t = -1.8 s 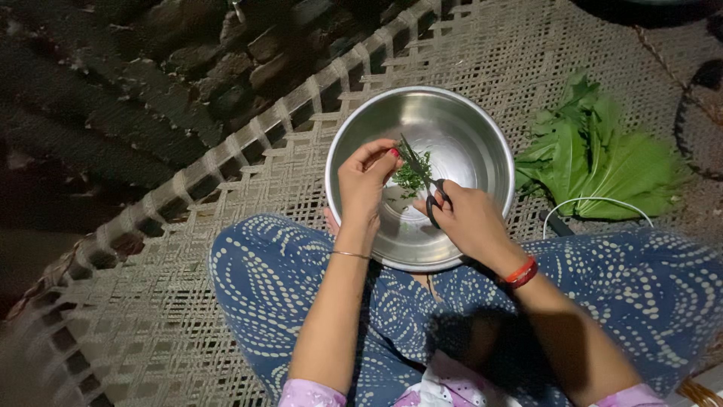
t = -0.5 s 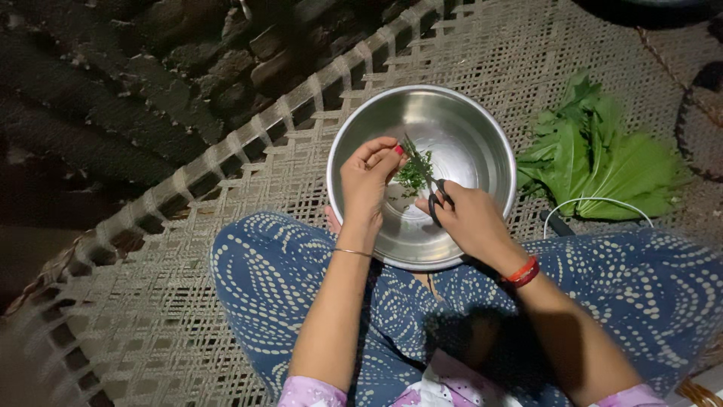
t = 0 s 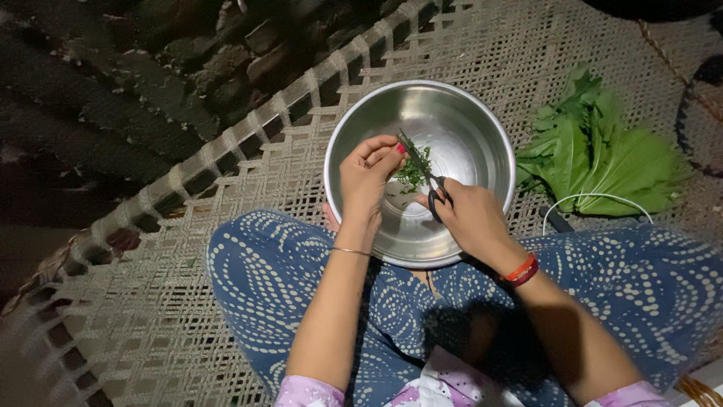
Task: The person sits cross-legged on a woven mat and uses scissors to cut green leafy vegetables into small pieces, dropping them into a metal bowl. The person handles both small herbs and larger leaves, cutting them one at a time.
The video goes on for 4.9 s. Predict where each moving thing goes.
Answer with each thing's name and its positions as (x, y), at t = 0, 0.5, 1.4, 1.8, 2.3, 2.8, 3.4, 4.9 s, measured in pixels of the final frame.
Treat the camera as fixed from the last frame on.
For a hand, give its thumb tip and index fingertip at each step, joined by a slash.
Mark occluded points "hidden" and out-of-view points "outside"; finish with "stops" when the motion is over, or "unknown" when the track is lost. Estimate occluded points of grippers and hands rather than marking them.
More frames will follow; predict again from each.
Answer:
right hand: (421, 196)/(448, 202) (421, 198)/(448, 207) (423, 198)/(449, 204) (422, 198)/(451, 204) (422, 198)/(450, 206) (423, 198)/(448, 203) (426, 197)/(448, 202) (438, 202)/(455, 191)

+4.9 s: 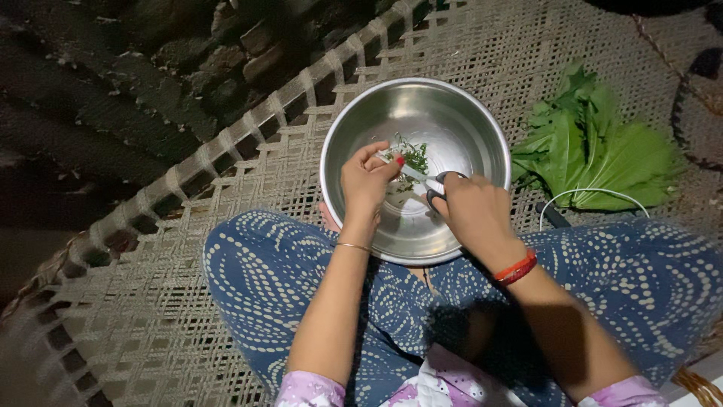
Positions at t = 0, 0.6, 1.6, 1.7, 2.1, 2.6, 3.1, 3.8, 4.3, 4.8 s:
black-handled scissors: (423, 179) (459, 178) (512, 128) (538, 106) (545, 87) (526, 103) (554, 91) (472, 145) (423, 186) (420, 181)
small green leaf: hidden hidden hidden hidden hidden hidden (516, 96) (442, 172) (394, 150) (401, 150)
left hand: (401, 160)/(390, 145) (388, 158)/(382, 144) (397, 166)/(392, 151) (398, 170)/(389, 149) (404, 167)/(403, 152) (406, 166)/(406, 156) (422, 161)/(422, 147) (434, 170)/(437, 162) (392, 155)/(399, 136) (395, 151)/(403, 140)
right hand: (433, 202)/(450, 192) (474, 197)/(482, 185) (521, 148)/(528, 139) (545, 131)/(554, 120) (548, 113)/(559, 99) (544, 118)/(546, 105) (530, 96)/(535, 90) (454, 171)/(445, 170) (413, 208)/(426, 207) (417, 209)/(435, 175)

